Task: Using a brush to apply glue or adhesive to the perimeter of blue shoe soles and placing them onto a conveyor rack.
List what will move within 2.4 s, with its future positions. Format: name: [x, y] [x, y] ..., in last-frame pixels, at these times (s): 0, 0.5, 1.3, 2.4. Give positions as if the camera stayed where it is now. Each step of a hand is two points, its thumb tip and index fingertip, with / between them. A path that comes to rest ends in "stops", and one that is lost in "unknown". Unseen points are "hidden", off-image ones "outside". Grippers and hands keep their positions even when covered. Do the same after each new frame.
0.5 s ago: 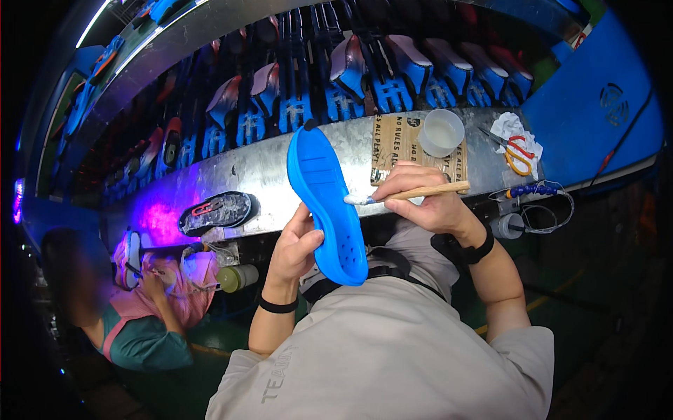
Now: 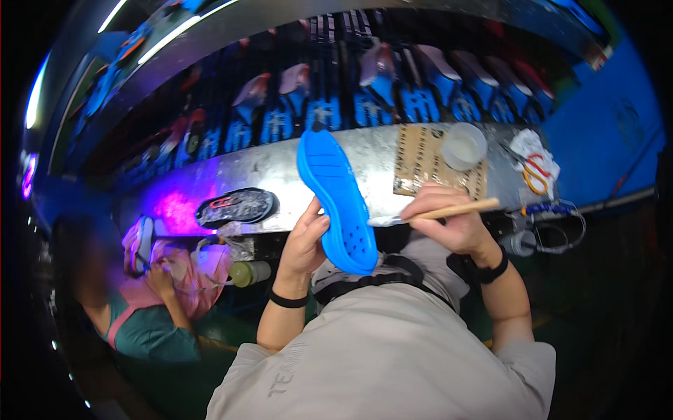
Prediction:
blue shoe sole: [336, 202] [275, 156] [174, 18] [180, 13]
wooden-handled glue brush: [435, 213] [442, 193] [439, 202] [433, 202]
blue shoe sole with orange edge: hidden [108, 70] [108, 70] [120, 65]
left hand: [328, 218]/[336, 186] [242, 175]/[288, 160] [188, 18]/[167, 22] [118, 83]/[113, 102]
right hand: [416, 225]/[409, 219] [429, 196]/[425, 190] [425, 203]/[422, 197] [422, 203]/[418, 198]

